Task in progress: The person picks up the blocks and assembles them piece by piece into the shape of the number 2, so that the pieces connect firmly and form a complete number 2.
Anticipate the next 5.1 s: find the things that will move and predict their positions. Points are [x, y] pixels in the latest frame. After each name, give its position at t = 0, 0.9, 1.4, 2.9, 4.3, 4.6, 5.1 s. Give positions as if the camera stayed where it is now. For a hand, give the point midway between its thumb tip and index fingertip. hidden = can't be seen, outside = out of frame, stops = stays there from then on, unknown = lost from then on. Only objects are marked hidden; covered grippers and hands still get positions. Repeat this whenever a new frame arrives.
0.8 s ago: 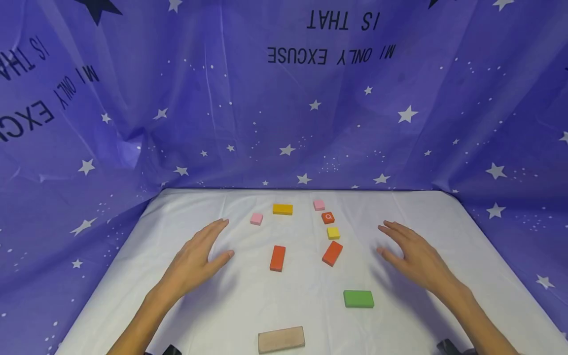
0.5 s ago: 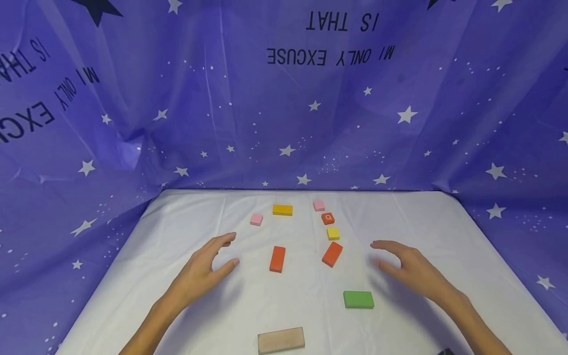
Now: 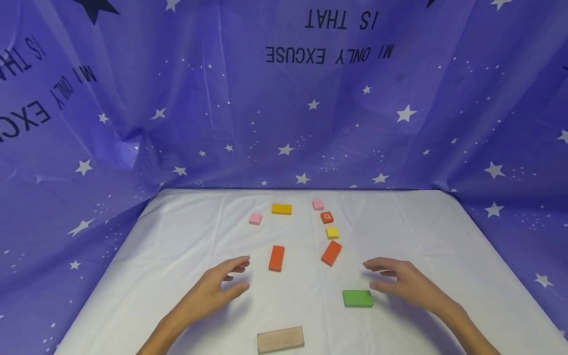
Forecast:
long natural wood block: [280, 339] [280, 339] [281, 339] [291, 310] [296, 300] stops
green rectangular block: [358, 299] [358, 299] [358, 299] [358, 298] [355, 299] [350, 299] [341, 299]
left hand: [248, 273] [272, 336] [278, 346] [289, 313] [292, 303] stops
right hand: [367, 277] [363, 296] [362, 298] [363, 300] [358, 303] [352, 303] [344, 303]

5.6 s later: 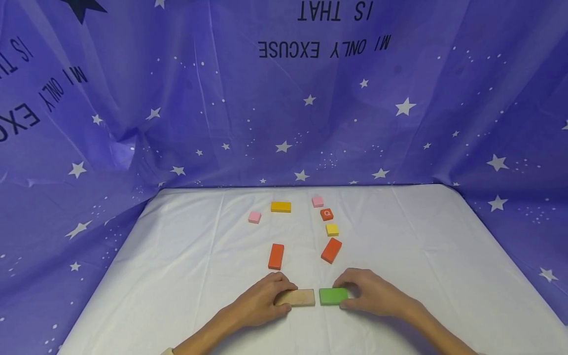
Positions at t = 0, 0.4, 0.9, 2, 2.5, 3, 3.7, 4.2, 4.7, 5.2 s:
left hand: [291, 301] [291, 301] [292, 301] [292, 301] [292, 301] [292, 301] [289, 293] [270, 258] stops
right hand: [336, 300] [333, 301] [331, 301] [319, 302] [314, 304] stops

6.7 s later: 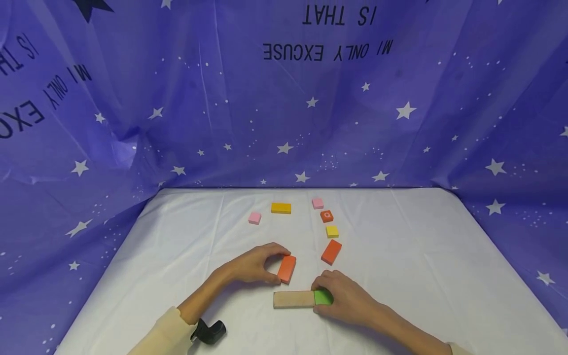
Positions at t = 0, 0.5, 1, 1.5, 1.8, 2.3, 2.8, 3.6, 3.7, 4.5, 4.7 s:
left hand: [283, 270] [286, 275] [287, 277] [289, 278] [288, 278] [288, 278] [287, 273] [289, 298] stops
right hand: [312, 305] [312, 306] [312, 306] [312, 305] [311, 306] [312, 307] [312, 306] [312, 306] [312, 306] [311, 304] [313, 291]

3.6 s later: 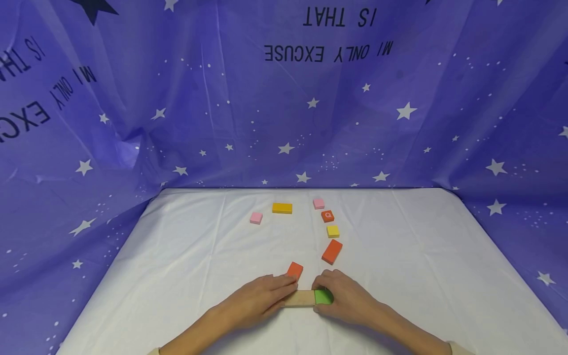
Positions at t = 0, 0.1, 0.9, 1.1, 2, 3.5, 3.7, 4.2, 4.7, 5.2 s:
red rectangular block: [332, 251] [332, 251] [332, 251] [332, 251] [332, 251] [321, 251] [316, 253] [310, 253] [308, 253] [305, 254]
right hand: [313, 305] [312, 305] [311, 303] [314, 291] [337, 256] [323, 252] [319, 255] [313, 256] stops

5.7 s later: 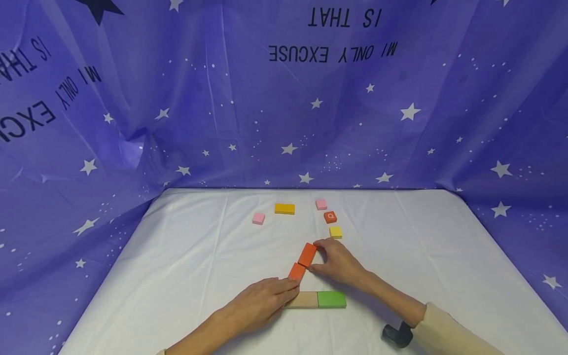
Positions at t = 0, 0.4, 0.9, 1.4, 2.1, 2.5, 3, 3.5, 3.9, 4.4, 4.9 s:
small yellow square block: [335, 232] [335, 232] [335, 232] [335, 232] [335, 232] [335, 232] [335, 232] [336, 233] [334, 233] [323, 236] [315, 238]
right hand: [311, 258] [310, 259] [310, 259] [310, 258] [309, 259] [314, 249] [334, 234] [336, 233] [333, 234] [323, 238] [315, 241]

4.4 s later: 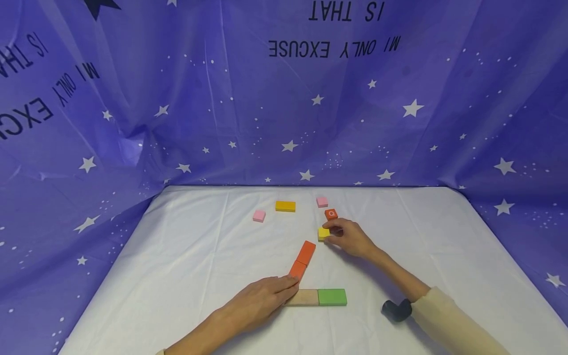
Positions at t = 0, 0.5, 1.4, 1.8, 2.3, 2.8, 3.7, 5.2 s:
small yellow square block: [324, 234] [316, 235] stops
small red block with white marking: [331, 214] [331, 214] [331, 214] [331, 214] [331, 214] [331, 214] [331, 214] [315, 225]
right hand: [324, 235] [315, 239] [313, 239] [313, 240] [313, 240] [319, 229] [333, 214] [314, 226]

